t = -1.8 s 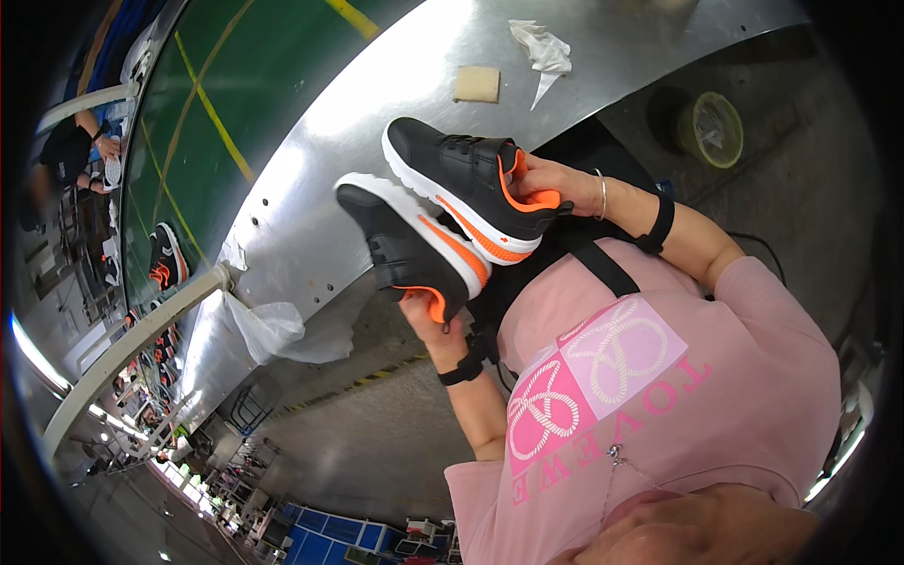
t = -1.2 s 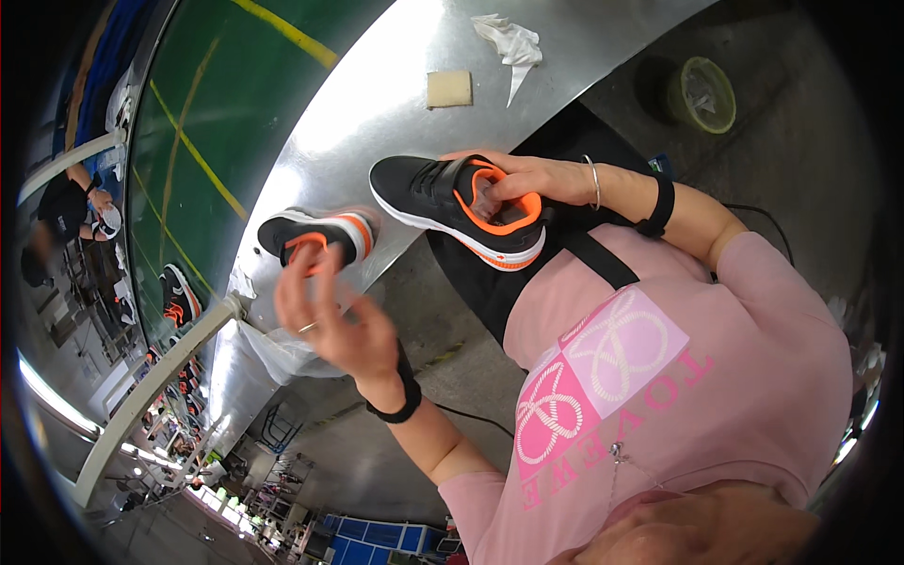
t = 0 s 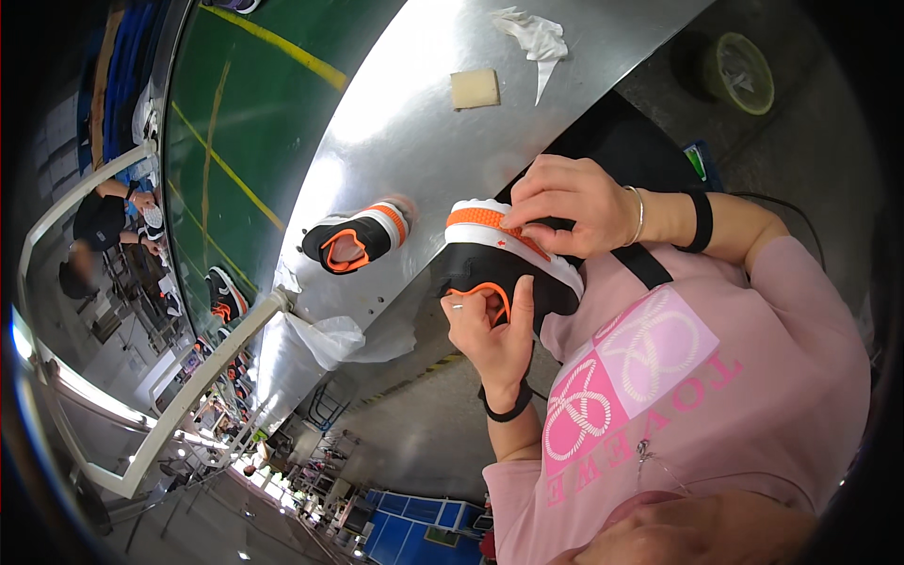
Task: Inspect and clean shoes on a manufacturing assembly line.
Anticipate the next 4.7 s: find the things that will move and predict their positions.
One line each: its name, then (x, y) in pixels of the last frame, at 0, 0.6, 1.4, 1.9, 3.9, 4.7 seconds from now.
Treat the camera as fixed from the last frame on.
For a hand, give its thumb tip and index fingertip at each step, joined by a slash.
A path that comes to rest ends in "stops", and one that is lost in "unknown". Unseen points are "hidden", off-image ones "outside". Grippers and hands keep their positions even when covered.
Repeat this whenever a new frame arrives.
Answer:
black and orange sneaker: (501, 266) (501, 268) (511, 293) (508, 290) hidden (507, 249)
white cleaning cloth: (535, 41) (535, 41) (535, 41) (535, 41) (520, 28) (553, 27)
left hand: (527, 280)/(497, 301) (537, 274)/(509, 296) (526, 301)/(506, 318) (517, 290)/(494, 308) unknown
right hand: (533, 226)/(513, 217) (523, 241)/(512, 233) (573, 49)/(576, 40) outside (553, 14)/(559, 11) (562, 1)/outside

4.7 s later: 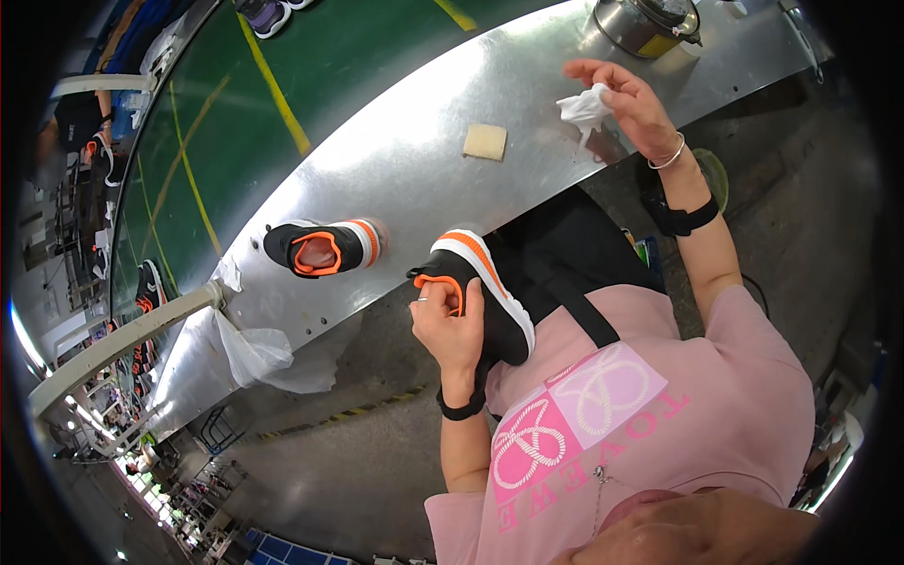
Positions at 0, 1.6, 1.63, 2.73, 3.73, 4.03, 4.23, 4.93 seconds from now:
black and orange sneaker: (476, 292) (483, 286) (483, 285) (485, 278) (486, 310) (494, 305) (475, 298) (470, 290)
white cleaning cloth: (585, 110) (482, 242) (482, 241) (476, 241) (541, 240) (559, 220) (604, 154) (749, 10)
left hand: (475, 284)/(458, 298) (497, 282)/(481, 296) (499, 282)/(483, 297) (502, 281)/(487, 298) (506, 341)/(485, 354) (511, 332)/(491, 346) (477, 310)/(462, 328) (457, 282)/(444, 299)
right hand: (598, 92)/(594, 90) (491, 250)/(486, 241) (491, 249)/(486, 241) (482, 239)/(480, 236) (544, 238)/(541, 231) (560, 217)/(558, 209) (608, 151)/(608, 144) (745, 8)/(744, 5)

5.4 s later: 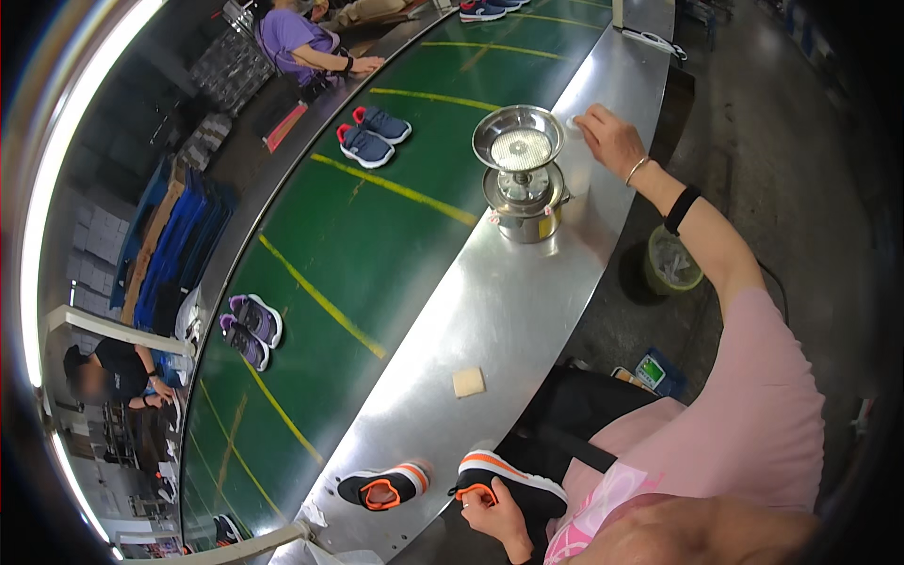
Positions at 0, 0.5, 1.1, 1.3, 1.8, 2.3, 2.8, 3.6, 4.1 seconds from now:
black and orange sneaker: (508, 484) (515, 483) (520, 481) (521, 481) (522, 478) (520, 474) stops
white cleaning cloth: (576, 123) (574, 128) (644, 122) (652, 165) (634, 178) (633, 171) (585, 135) (569, 238) (550, 314)
translucent plastic bottle: (571, 155) (577, 155) (605, 147) (627, 132) (617, 135) (604, 139) (591, 158) (577, 171) (577, 171)
left hand: (496, 480)/(490, 495) (501, 471)/(495, 485) (506, 468)/(499, 483) (508, 467)/(501, 482) (505, 464)/(497, 480) (502, 463)/(493, 481) (506, 463)/(499, 478) stops
right hand: (584, 127)/(582, 122) (566, 139)/(580, 124) (628, 121)/(643, 121) (655, 127)/(656, 135) (642, 148)/(633, 145) (638, 135)/(632, 140) (581, 138)/(592, 121) (603, 116)/(600, 109) (537, 296)/(532, 301)

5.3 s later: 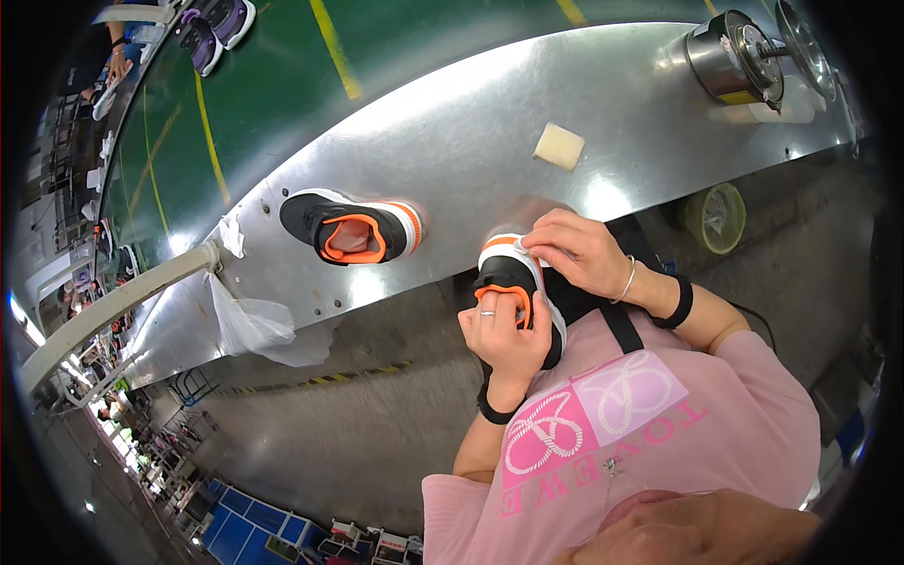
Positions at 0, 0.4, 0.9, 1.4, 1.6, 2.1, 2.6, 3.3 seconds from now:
white cleaning cloth: (524, 246) (522, 252) (503, 254) (494, 249) (517, 250) (523, 250) (521, 249) (501, 247)
right hand: (539, 251)/(529, 242) (534, 257)/(527, 249) (520, 258)/(513, 251) (515, 253)/(509, 249) (530, 256)/(526, 248) (533, 254)/(532, 248) (531, 255)/(527, 248) (519, 256)/(516, 247)

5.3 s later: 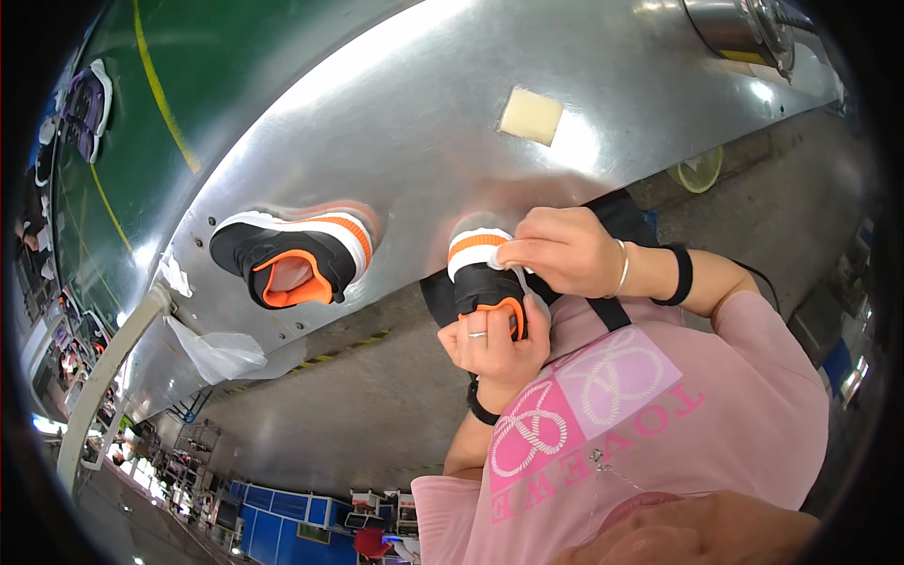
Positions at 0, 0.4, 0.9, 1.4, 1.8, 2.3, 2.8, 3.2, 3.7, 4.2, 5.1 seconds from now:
white cleaning cloth: (497, 261) (501, 259) (487, 251) (479, 244) (445, 272) (465, 257) (484, 257) (496, 256) (492, 257) (467, 261) (510, 265)
right hand: (520, 258)/(508, 253) (524, 262)/(514, 253) (504, 253)/(500, 244) (501, 246)/(494, 241) (456, 265)/(448, 261) (485, 261)/(480, 254) (504, 259)/(502, 252) (514, 258)/(513, 252) (516, 261)/(507, 256) (493, 260)/(479, 254) (527, 262)/(524, 257)

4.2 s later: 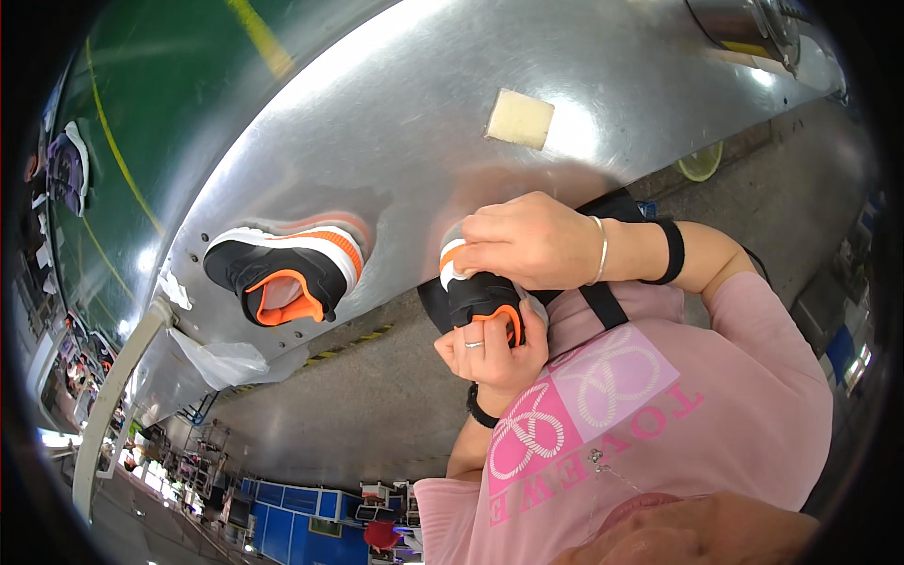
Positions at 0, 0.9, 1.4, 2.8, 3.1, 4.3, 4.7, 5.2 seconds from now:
white cleaning cloth: (459, 271) (504, 273) (496, 255) (641, 48) stops
beige rubber cleaning block: (520, 119) (520, 119) (520, 119) (520, 119) (516, 118) (464, 263) (476, 260) (544, 262)
right hand: (485, 271)/(470, 266) (520, 271)/(517, 265) (512, 255)/(508, 250) (612, 100)/(622, 62) (521, 133)/(510, 87) (465, 272)/(453, 245) (468, 274)/(460, 253) (533, 277)/(529, 261)

